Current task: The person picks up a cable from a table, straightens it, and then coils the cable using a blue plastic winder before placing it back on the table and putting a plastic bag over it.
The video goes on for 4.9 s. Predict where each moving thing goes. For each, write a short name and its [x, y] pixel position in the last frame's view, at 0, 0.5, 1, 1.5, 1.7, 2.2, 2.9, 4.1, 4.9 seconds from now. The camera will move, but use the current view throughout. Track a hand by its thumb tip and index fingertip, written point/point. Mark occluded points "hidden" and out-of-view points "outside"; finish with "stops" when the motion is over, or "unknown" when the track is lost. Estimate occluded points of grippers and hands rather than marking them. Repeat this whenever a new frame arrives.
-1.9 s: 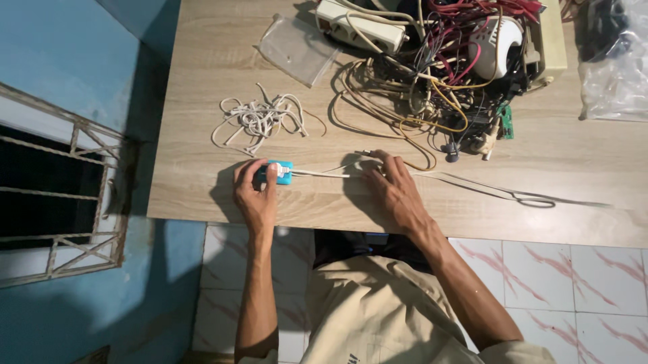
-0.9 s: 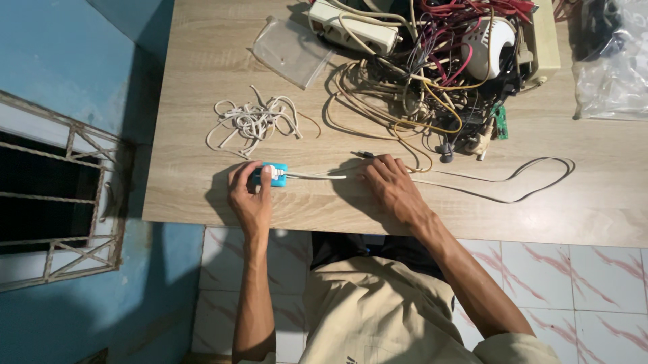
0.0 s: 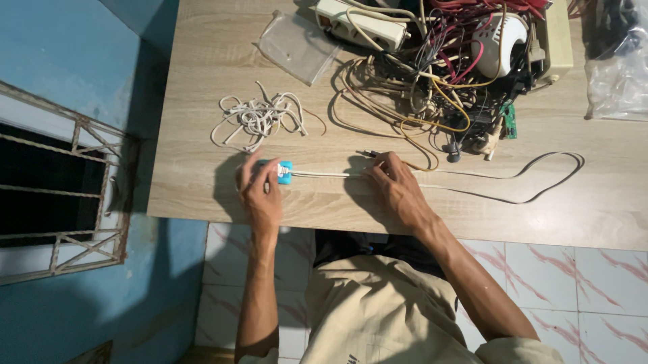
white cable with blue device: [336, 175] [338, 175] [371, 175] [371, 178] [403, 177] [447, 182] [458, 174] [437, 170] [435, 169]
left hand: [275, 168]/[275, 159] [289, 173]/[288, 160] [295, 173]/[295, 159] [294, 174]/[294, 160] [293, 172]/[294, 160] [293, 172]/[295, 159] [294, 175]/[297, 161] stops
right hand: [378, 185]/[367, 170] [380, 186]/[365, 169] [334, 188]/[322, 168] [390, 186]/[389, 172] [455, 189]/[459, 171] [611, 174]/[613, 180] outside/[644, 193] [632, 181]/outside [611, 165]/[625, 155]

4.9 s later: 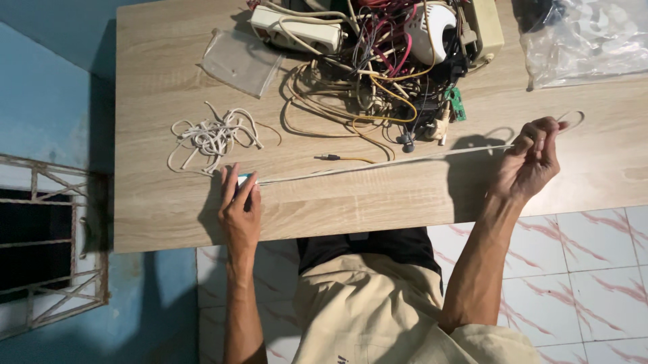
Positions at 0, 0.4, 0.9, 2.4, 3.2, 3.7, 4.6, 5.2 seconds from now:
white cable with blue device: [390, 164] [394, 162] [402, 164] [367, 170] [362, 170] [360, 164] [304, 177] [297, 175]
right hand: [556, 134]/[566, 123] [552, 137]/[559, 127] [575, 136]/[570, 126] [391, 179]/[384, 162] [381, 182]/[371, 165] [376, 159]/[375, 151] [376, 165]/[362, 141] [369, 170]/[352, 147]

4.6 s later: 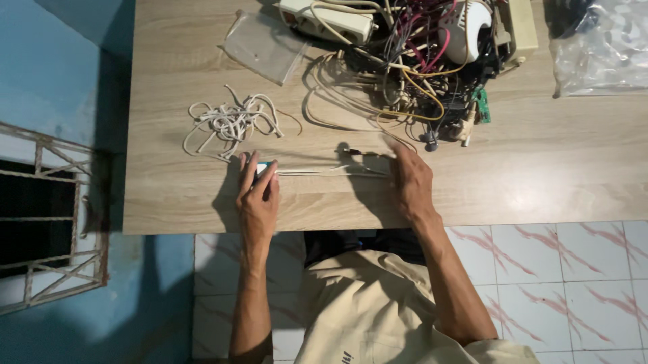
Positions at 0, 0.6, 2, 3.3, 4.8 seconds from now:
white cable with blue device: [324, 171] [318, 168] [326, 175] [389, 177] [390, 177]
left hand: [276, 177]/[275, 163] [269, 177]/[268, 168] [261, 178]/[258, 168] [328, 178]/[324, 171] [332, 182]/[339, 170]
right hand: [398, 163]/[386, 138] [389, 168]/[375, 144] [389, 185]/[401, 171] [473, 184]/[481, 174] [471, 197]/[461, 177]

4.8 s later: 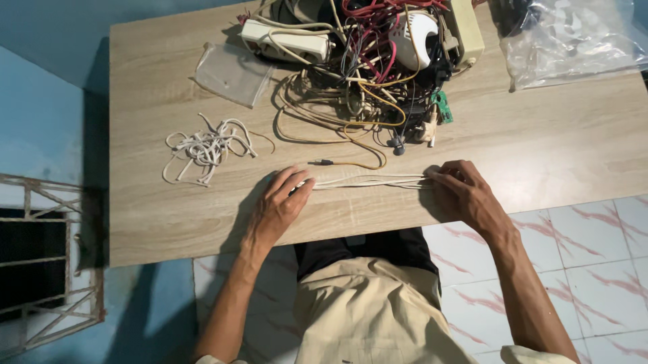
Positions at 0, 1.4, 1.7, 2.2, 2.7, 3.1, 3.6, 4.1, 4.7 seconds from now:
white cable with blue device: [362, 181] [345, 175] [358, 174] [354, 187] [350, 186] [352, 182] [357, 181] [367, 188] [364, 189]
left hand: [308, 191]/[312, 180] [306, 192]/[311, 179] [315, 188]/[319, 173] [339, 201]/[328, 170] [347, 215]/[331, 176] [336, 201]/[333, 178] [339, 202]/[332, 185] [358, 200]/[351, 193] [378, 200]/[376, 203]
right hand: [443, 192]/[430, 173] [368, 175]/[363, 165] [370, 169]/[368, 169] [377, 165]/[373, 166] [380, 163]/[375, 163] [381, 164]/[375, 163] [386, 162]/[381, 160] [404, 140]/[381, 146] [382, 121]/[390, 152]

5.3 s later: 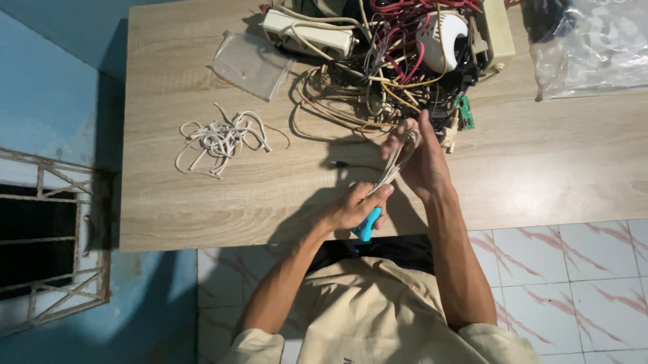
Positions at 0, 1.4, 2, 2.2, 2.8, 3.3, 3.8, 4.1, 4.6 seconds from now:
white cable with blue device: [385, 180] [300, 153] [174, 174] [172, 175] [180, 174] [193, 170] [209, 160] [210, 159] [203, 162]
left hand: [389, 189]/[378, 220] [295, 158]/[309, 174] [169, 178]/[190, 189] [164, 179]/[186, 190] [172, 176]/[193, 188] [187, 174]/[206, 186] [203, 164]/[220, 176] [205, 161]/[222, 174] [199, 166]/[216, 177]
right hand: [427, 116]/[405, 138] [288, 91]/[292, 111] [240, 127]/[238, 119] [233, 102]/[231, 101] [219, 89]/[211, 72] [231, 140]/[225, 133] [230, 135]/[227, 126] [233, 120]/[234, 118] [229, 136]/[217, 134]

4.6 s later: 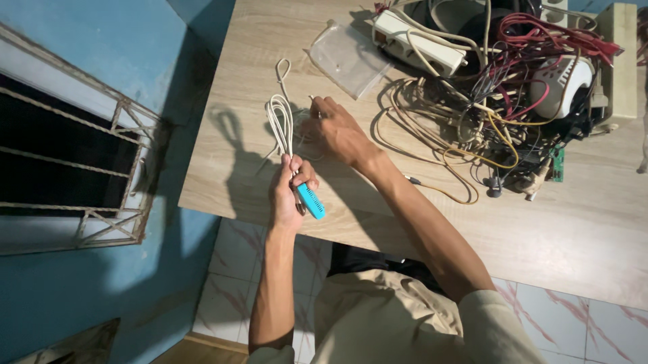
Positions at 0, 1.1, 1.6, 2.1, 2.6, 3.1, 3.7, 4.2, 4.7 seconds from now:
white cable with blue device: [288, 155] [328, 154] [398, 167] [415, 172] [429, 170] [429, 175] [422, 178] [437, 202] [430, 177]
short white string: [308, 136] [345, 135] [392, 168] [406, 174] [417, 176] [418, 174] [428, 190] [443, 200] [426, 184]
left hand: [283, 157]/[295, 172] [323, 157]/[330, 175] [388, 176]/[391, 194] [400, 177]/[402, 197] [418, 179]/[413, 174] [416, 177]/[408, 168] [409, 174]/[402, 168] [422, 203]/[422, 198] [411, 180]/[406, 174]
right hand: [314, 133]/[304, 129] [352, 133]/[349, 134] [405, 167]/[391, 156] [416, 172]/[408, 172] [427, 171]/[420, 169] [427, 174]/[422, 175] [453, 205]/[451, 198] [462, 192]/[453, 187] [440, 199]/[436, 197]

